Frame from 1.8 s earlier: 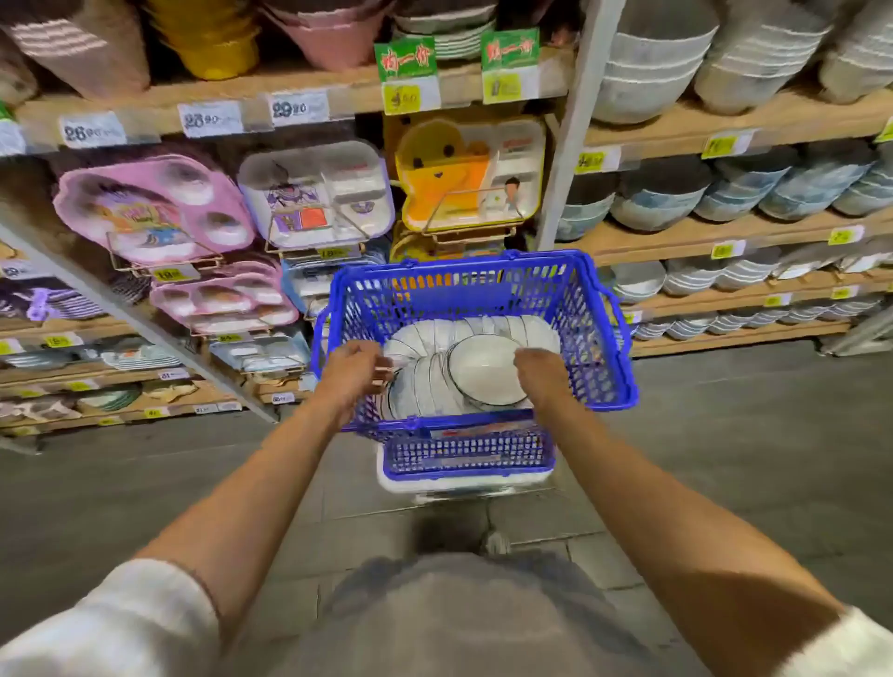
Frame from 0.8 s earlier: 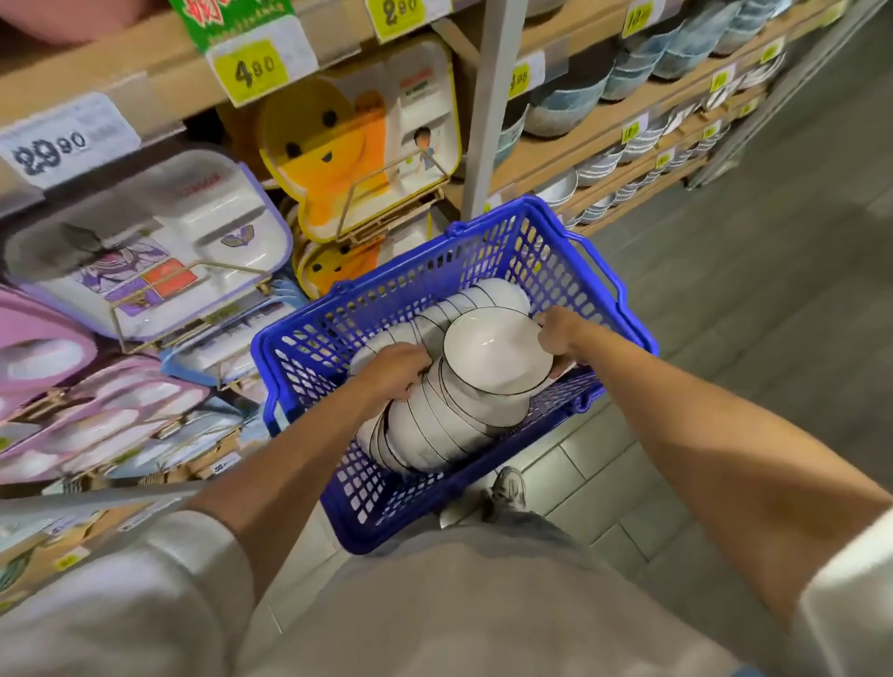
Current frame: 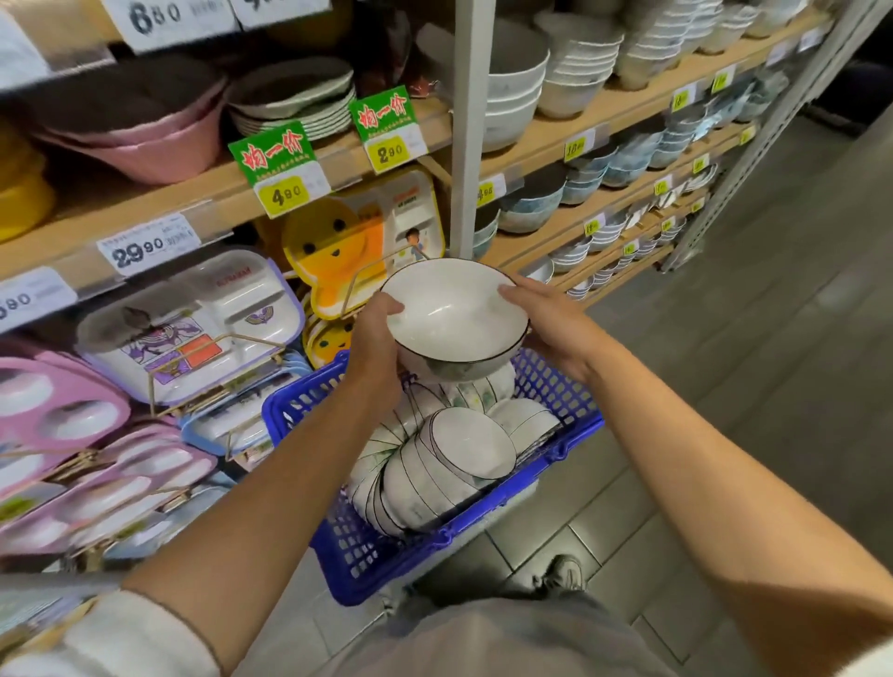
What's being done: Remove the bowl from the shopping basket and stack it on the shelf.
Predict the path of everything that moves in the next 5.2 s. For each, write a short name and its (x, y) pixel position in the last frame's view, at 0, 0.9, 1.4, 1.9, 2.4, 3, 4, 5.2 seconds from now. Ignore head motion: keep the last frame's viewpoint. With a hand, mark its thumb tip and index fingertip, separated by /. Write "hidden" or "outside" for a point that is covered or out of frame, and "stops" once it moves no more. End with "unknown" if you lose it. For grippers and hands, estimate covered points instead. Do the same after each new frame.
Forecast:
white floral bowl with dark rim: (455, 318) (738, 128) outside outside outside outside outside outside
left hand: (403, 304)/(412, 295) (693, 108)/(699, 97) outside outside outside outside outside outside
right hand: (501, 285)/(483, 277) (789, 98)/(764, 74) outside outside outside outside outside outside

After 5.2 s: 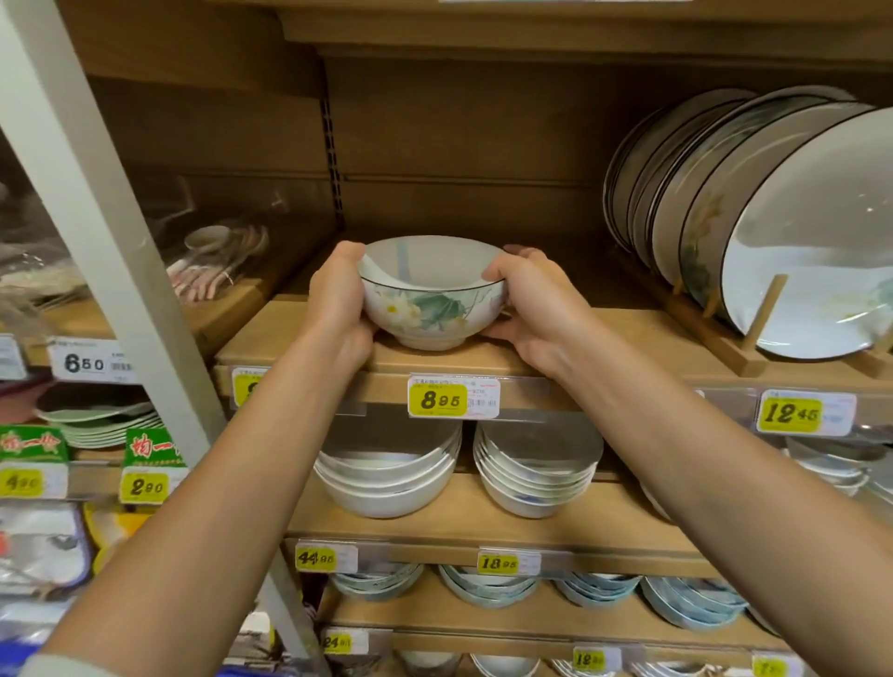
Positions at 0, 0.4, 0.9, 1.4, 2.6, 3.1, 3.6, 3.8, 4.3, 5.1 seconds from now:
white floral bowl with dark rim: (433, 292) (414, 291) (402, 270) (404, 263) (403, 223) (413, 219) stops
left hand: (371, 254)/(388, 255) (336, 261)/(330, 250) (321, 231)/(342, 231) (328, 237)/(332, 233) (353, 201)/(362, 203) (365, 197)/(374, 202) (365, 203)/(373, 207) (352, 176)/(359, 185) (212, 354)/(284, 357) outside
right hand: (482, 276)/(494, 247) (423, 285)/(473, 240) (396, 268)/(440, 235) (395, 260)/(422, 251) (406, 210)/(412, 202) (415, 206)/(425, 201) (429, 189)/(437, 199) (464, 183)/(455, 188) (402, 295)/(386, 289) outside

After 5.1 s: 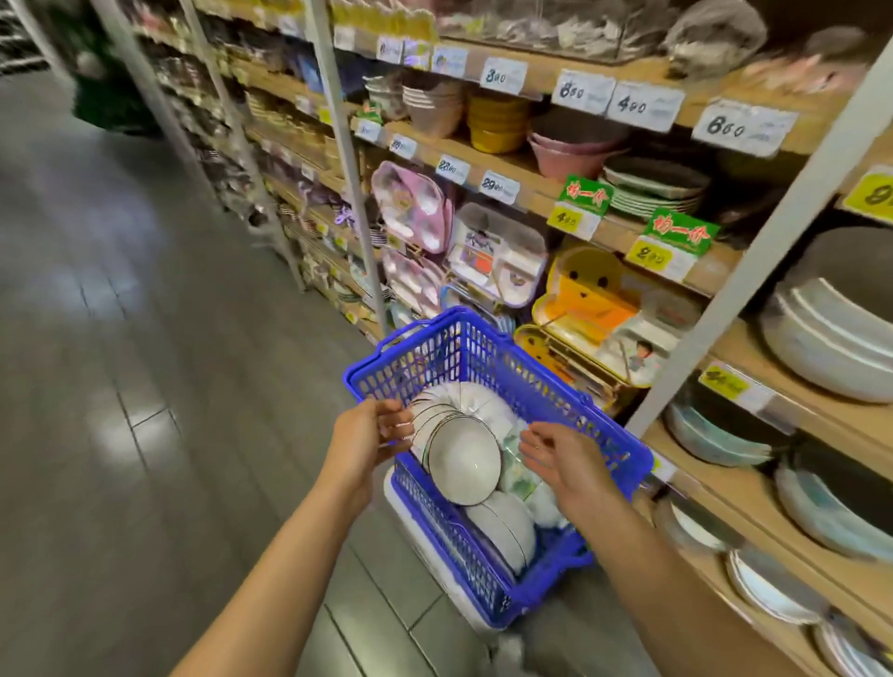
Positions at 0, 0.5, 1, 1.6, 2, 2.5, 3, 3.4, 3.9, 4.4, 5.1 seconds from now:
white floral bowl with dark rim: (463, 459) (463, 459) (463, 464) (464, 460) (507, 413) (545, 299) (717, 301) outside outside outside outside
left hand: (386, 411)/(403, 406) (445, 396)/(448, 402) (451, 423)/(478, 415) (450, 419)/(473, 415) (487, 382)/(504, 381) (530, 263)/(565, 259) (680, 244)/(730, 249) outside outside outside outside
right hand: (533, 432)/(525, 431) (512, 464)/(505, 464) (487, 484)/(494, 486) (499, 484)/(506, 482) (548, 429)/(546, 430) (597, 308)/(590, 313) (811, 324)/(818, 282) outside outside outside outside

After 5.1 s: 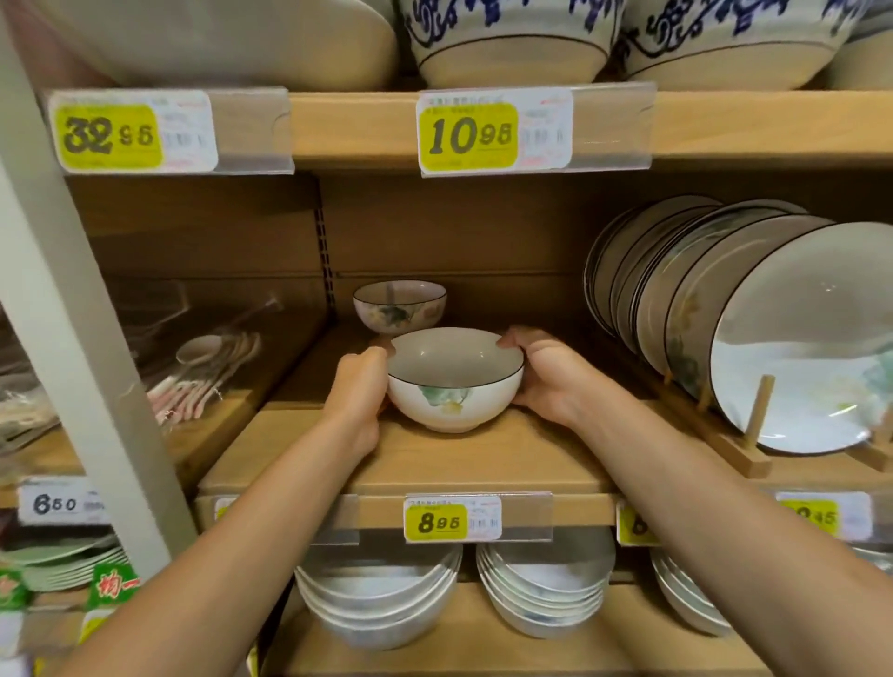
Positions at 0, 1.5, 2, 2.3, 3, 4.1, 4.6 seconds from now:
white floral bowl with dark rim: (453, 378) (449, 382) (442, 382) (439, 370) (404, 259) (401, 291) (401, 284)
left hand: (386, 352)/(382, 350) (404, 370)/(387, 356) (386, 359)/(380, 352) (383, 336)/(403, 336) (351, 223)/(382, 233) (354, 261)/(382, 278) (354, 250)/(354, 257)
right hand: (495, 352)/(481, 339) (497, 359)/(461, 328) (506, 348)/(499, 346) (489, 305)/(470, 330) (450, 220)/(435, 236) (443, 256)/(432, 275) (472, 248)/(467, 266)

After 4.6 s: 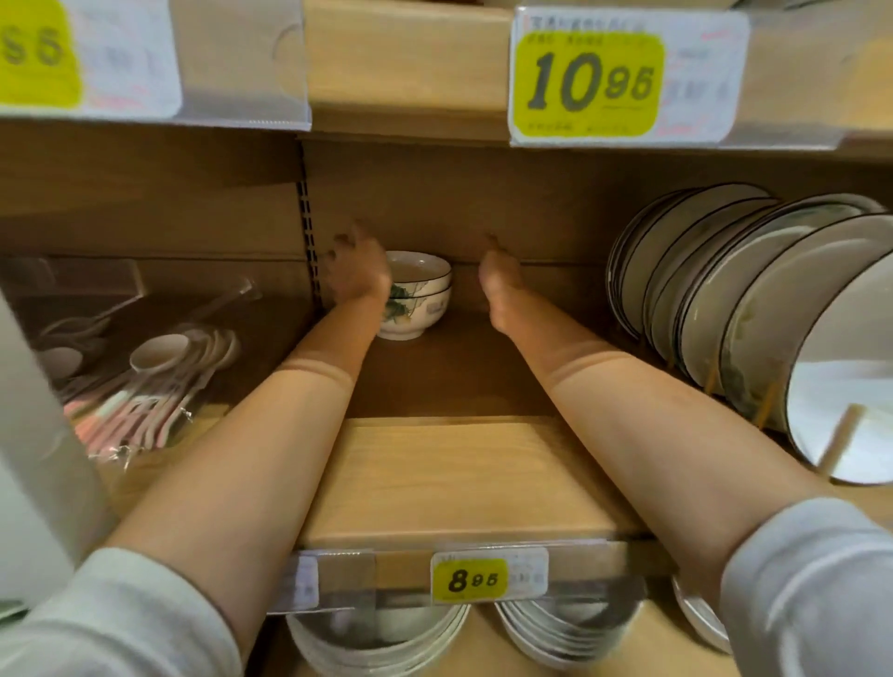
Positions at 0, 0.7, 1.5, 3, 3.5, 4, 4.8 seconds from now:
left hand: (351, 232)/(348, 239) (292, 541)/(369, 517) unknown
right hand: (488, 234)/(478, 253) (580, 478)/(547, 476) outside outside outside outside outside

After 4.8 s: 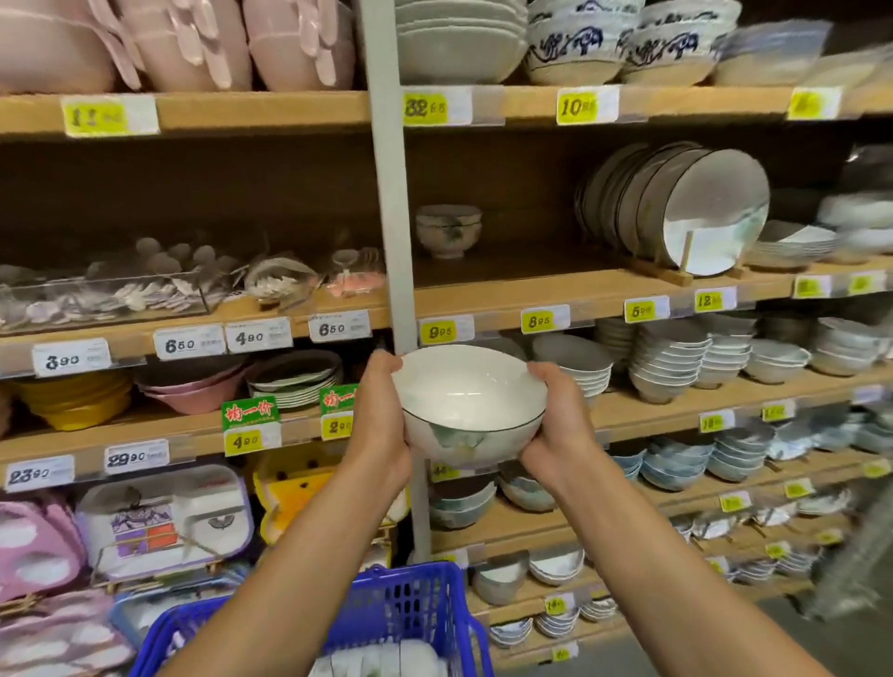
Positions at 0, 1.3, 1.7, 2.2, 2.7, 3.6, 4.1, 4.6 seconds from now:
white floral bowl with dark rim: (467, 406) (558, 246) (539, 251) (540, 252) (545, 249) (545, 250) (543, 223) (479, 178)
left hand: (402, 363)/(425, 359) (514, 239)/(518, 229) (494, 255)/(496, 243) (506, 244)/(508, 236) (501, 254)/(507, 235) (500, 252)/(506, 239) (496, 207)/(503, 210) (441, 157)/(437, 166)
right hand: (520, 370)/(499, 367) (572, 235)/(558, 230) (554, 238)/(538, 240) (553, 253)/(563, 239) (554, 253)/(552, 249) (554, 234)/(550, 235) (557, 202)/(542, 212) (498, 155)/(477, 167)

